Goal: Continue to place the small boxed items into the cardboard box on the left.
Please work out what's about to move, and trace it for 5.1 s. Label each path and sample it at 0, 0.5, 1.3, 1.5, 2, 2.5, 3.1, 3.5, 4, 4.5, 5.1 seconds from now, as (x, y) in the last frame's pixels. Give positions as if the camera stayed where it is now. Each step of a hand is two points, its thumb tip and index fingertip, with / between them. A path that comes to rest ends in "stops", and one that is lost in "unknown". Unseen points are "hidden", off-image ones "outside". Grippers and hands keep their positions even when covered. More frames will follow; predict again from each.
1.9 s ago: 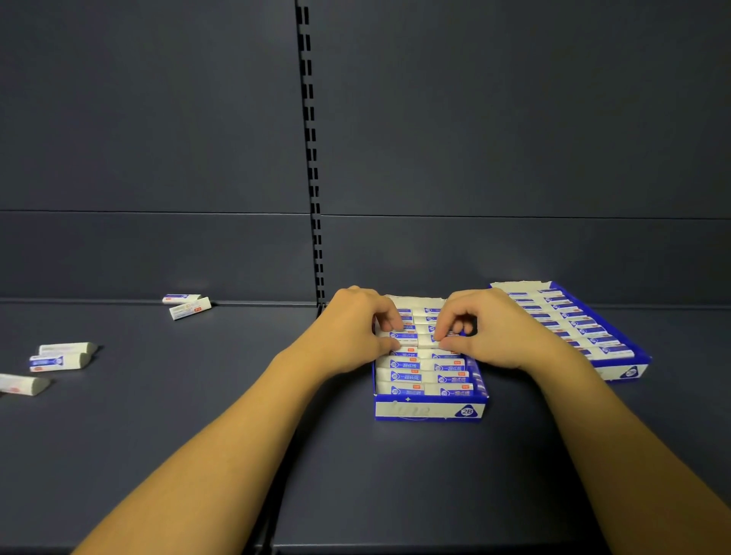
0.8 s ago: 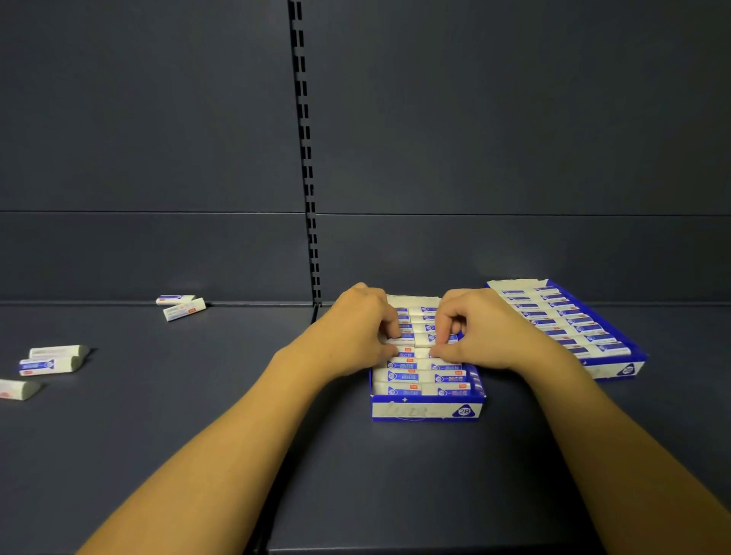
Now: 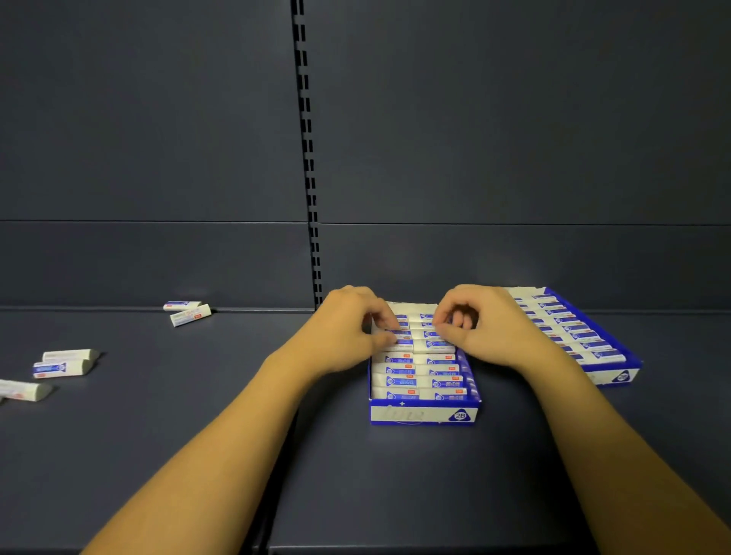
left hand: (394, 337)/(397, 327) (281, 303)/(291, 309) outside outside outside outside outside outside outside outside outside
right hand: (440, 328)/(435, 325) (420, 278)/(409, 268) (144, 341)/(154, 331) (42, 370)/(58, 357) outside outside outside outside outside outside outside

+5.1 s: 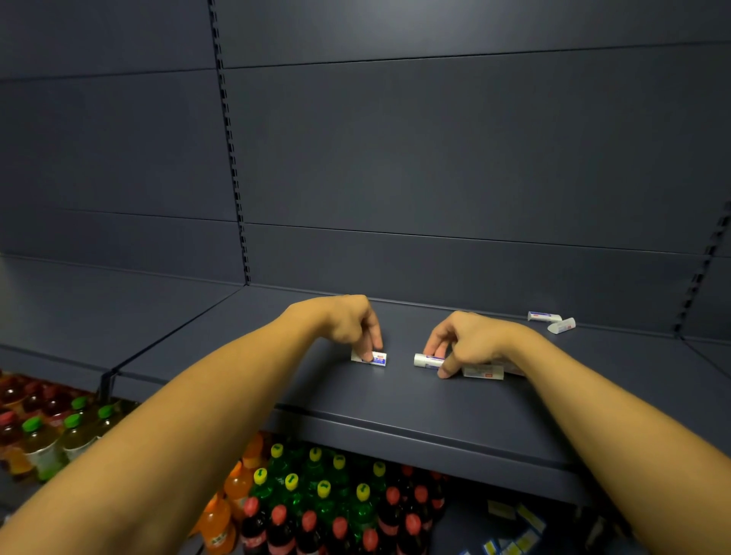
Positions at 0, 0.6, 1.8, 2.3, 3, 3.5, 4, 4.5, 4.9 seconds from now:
small white and blue candy pack: (370, 358) (368, 360) (371, 352) (429, 342) (679, 381) outside outside outside outside
small white and blue candy pack: (431, 362) (431, 364) (434, 360) (503, 361) outside outside outside outside outside
left hand: (366, 360)/(377, 351) (359, 348)/(375, 353) (363, 346)/(376, 348) (421, 338)/(433, 341) (663, 373)/(678, 377) outside outside outside outside
right hand: (441, 376)/(429, 361) (443, 367)/(429, 362) (448, 363)/(433, 357) (524, 370)/(505, 362) outside outside outside outside outside

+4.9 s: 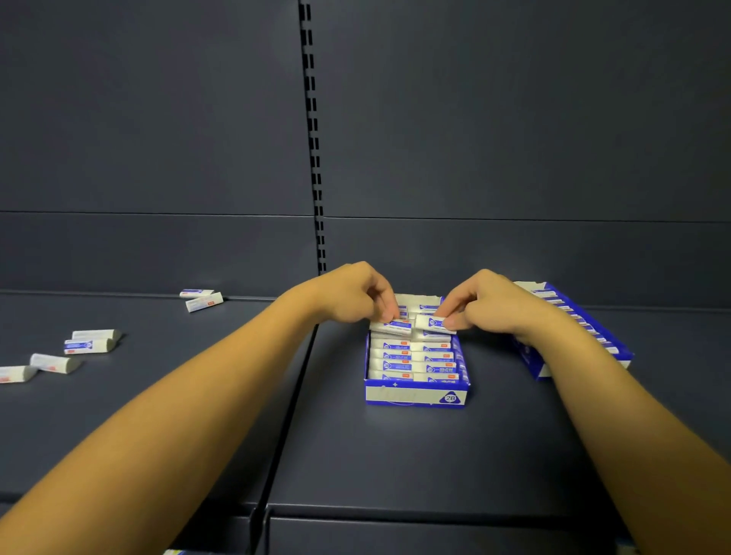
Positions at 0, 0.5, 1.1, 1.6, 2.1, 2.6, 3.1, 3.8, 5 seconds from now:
small white and blue candy pack: (392, 326) (391, 340) (390, 343) (390, 342) (390, 342) (390, 342) hidden hidden hidden
small white and blue candy pack: (435, 325) (435, 321) (433, 326) (430, 342) (431, 344) (431, 344) hidden hidden hidden
left hand: (373, 312)/(390, 318) (384, 327)/(395, 329) (385, 330)/(392, 327) (388, 322)/(390, 318) (391, 333)/(390, 330) (374, 301)/(374, 306) (236, 299)/(235, 308) outside (65, 322)/(84, 322)
right hand: (445, 320)/(435, 316) (444, 317)/(434, 311) (442, 323)/(433, 317) (438, 337)/(430, 330) (438, 336)/(440, 329) (453, 294)/(440, 303) (348, 297)/(347, 294) (144, 327)/(156, 328) (126, 307)/(116, 301)

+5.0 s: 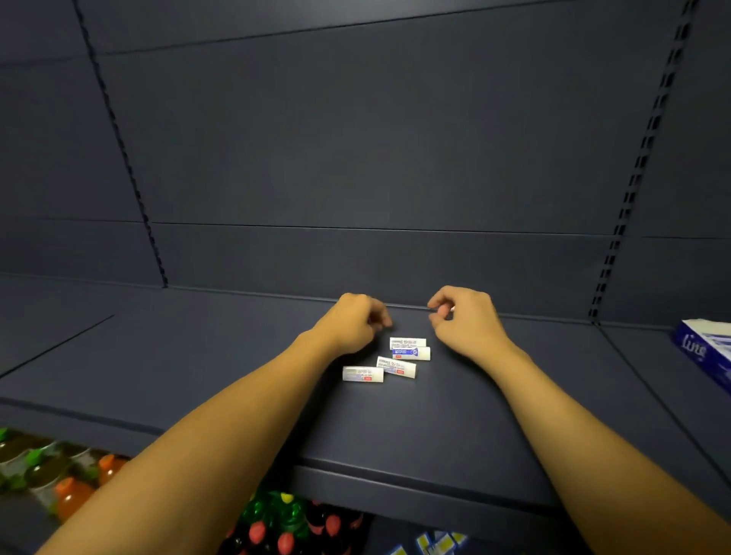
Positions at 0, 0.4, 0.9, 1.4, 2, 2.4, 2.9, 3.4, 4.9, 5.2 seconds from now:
small white and blue candy pack: (408, 342) (408, 342) (402, 346) (388, 338) (384, 335) (384, 331) (385, 331) (383, 325) (681, 360) outside
small white and blue candy pack: (411, 354) (411, 354) (418, 351) (424, 347) (424, 347) (427, 346) (429, 346) (446, 337) outside outside
left hand: (369, 327)/(387, 329) (391, 340)/(401, 327) (398, 346)/(411, 335) (391, 338)/(393, 328) (384, 338)/(391, 330) (385, 335)/(392, 327) (386, 334)/(394, 326) (378, 332)/(385, 325) (689, 363)/(671, 350) (728, 348)/(724, 341)
right hand: (439, 318)/(429, 312) (423, 350)/(416, 327) (423, 341)/(428, 341) (420, 347)/(423, 345) (427, 350)/(427, 349) (428, 353)/(427, 343) (426, 354)/(429, 346) (449, 343)/(451, 333) outside outside

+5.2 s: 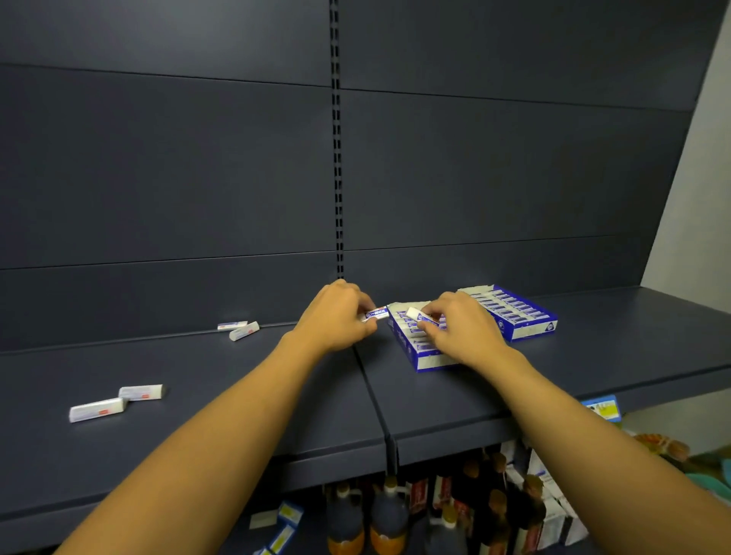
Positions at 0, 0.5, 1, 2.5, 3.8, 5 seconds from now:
small white and blue candy pack: (375, 315) (397, 294) (413, 316) (425, 337) (424, 344) hidden
small white and blue candy pack: (423, 317) (431, 299) (445, 315) (449, 332) (453, 339) hidden
left hand: (370, 317)/(374, 313) (397, 297)/(399, 289) (413, 320)/(417, 311) (427, 333)/(425, 323) (374, 302)/(375, 300) (157, 367)/(149, 379)
right hand: (418, 320)/(421, 308) (430, 303)/(430, 295) (445, 318)/(445, 309) (445, 338)/(435, 326) (458, 282)/(451, 276) (286, 350)/(285, 347)

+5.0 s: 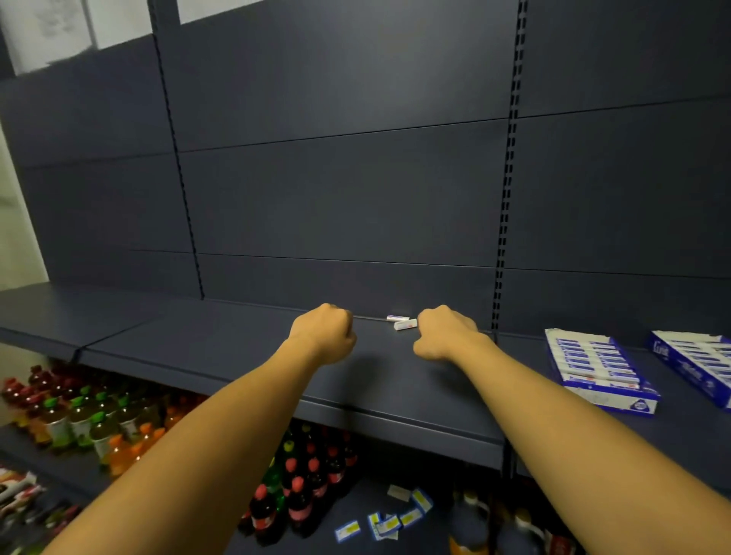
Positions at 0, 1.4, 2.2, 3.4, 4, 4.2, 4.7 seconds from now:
small white and blue candy pack: hidden (306, 348) (301, 333) (361, 315) (424, 318) (453, 326) (511, 333)
small white and blue candy pack: (336, 351) (336, 351) (333, 349) (414, 330) (487, 334) (518, 340) (567, 347)
left hand: (345, 329)/(340, 335) (308, 347)/(313, 344) (301, 338)/(307, 329) (358, 323)/(361, 316) (418, 326)/(422, 319) (444, 334)/(450, 327) (502, 341)/(509, 334)
right hand: (429, 340)/(429, 337) (351, 325)/(349, 329) (332, 348)/(337, 350) (411, 334)/(411, 328) (489, 341)/(484, 333) (519, 347)/(514, 337) (558, 354)/(559, 335)

